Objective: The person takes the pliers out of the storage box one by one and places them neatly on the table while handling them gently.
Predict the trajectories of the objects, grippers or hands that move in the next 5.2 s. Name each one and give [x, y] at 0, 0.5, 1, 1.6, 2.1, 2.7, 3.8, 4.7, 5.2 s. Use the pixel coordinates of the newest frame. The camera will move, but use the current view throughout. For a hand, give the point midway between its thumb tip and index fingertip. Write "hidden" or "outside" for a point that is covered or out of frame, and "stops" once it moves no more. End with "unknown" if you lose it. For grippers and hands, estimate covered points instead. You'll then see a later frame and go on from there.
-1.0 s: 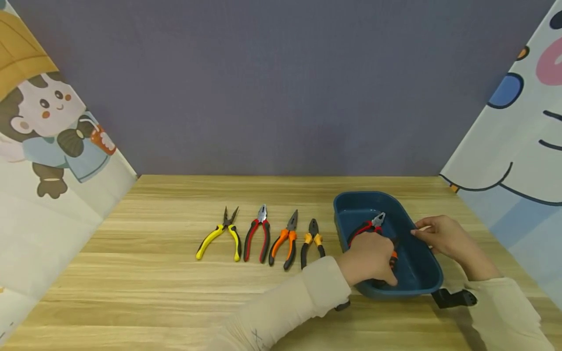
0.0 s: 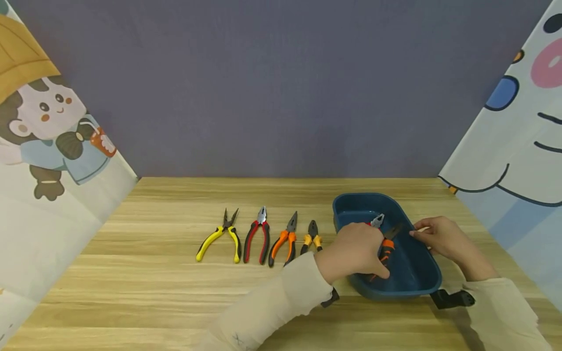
black and orange needle-nose pliers: [383, 247] [363, 241] [335, 239] [306, 234] [288, 234] [259, 231] [226, 233] [202, 231] [193, 231]
left hand: [386, 273] [361, 268] [332, 261] [304, 254] [290, 249] [258, 249] [223, 245] [201, 240] [192, 240]

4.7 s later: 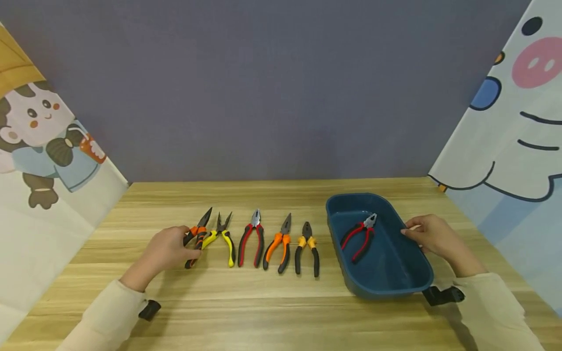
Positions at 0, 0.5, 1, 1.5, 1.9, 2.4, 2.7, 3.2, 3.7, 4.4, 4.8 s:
left hand: [195, 244] [185, 244] [185, 247] [185, 251] [185, 249] [192, 247] [208, 237] [243, 233] [289, 240] [333, 240] [351, 243]

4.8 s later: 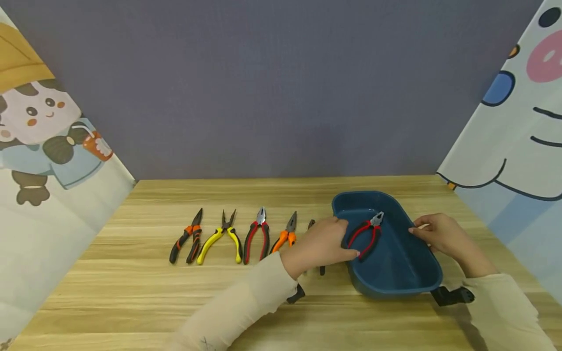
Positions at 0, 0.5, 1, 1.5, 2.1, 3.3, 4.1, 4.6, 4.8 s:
red and black combination pliers: [369, 229] [369, 229] [370, 228] [371, 228] [370, 228] [372, 228] [380, 223] [378, 218] [367, 218]
left hand: [358, 242] [368, 241] [376, 251] [376, 251] [375, 251] [378, 252] [386, 246] [379, 245] [367, 244]

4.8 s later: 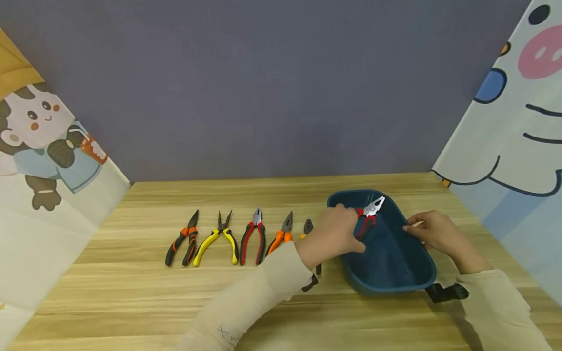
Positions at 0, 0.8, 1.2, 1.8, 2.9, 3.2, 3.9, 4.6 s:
red and black combination pliers: [363, 216] [314, 234] [285, 245] [251, 249] [194, 239] [180, 237] [164, 230] [160, 232]
left hand: [362, 243] [311, 251] [282, 258] [246, 261] [191, 254] [176, 249] [162, 247] [157, 242]

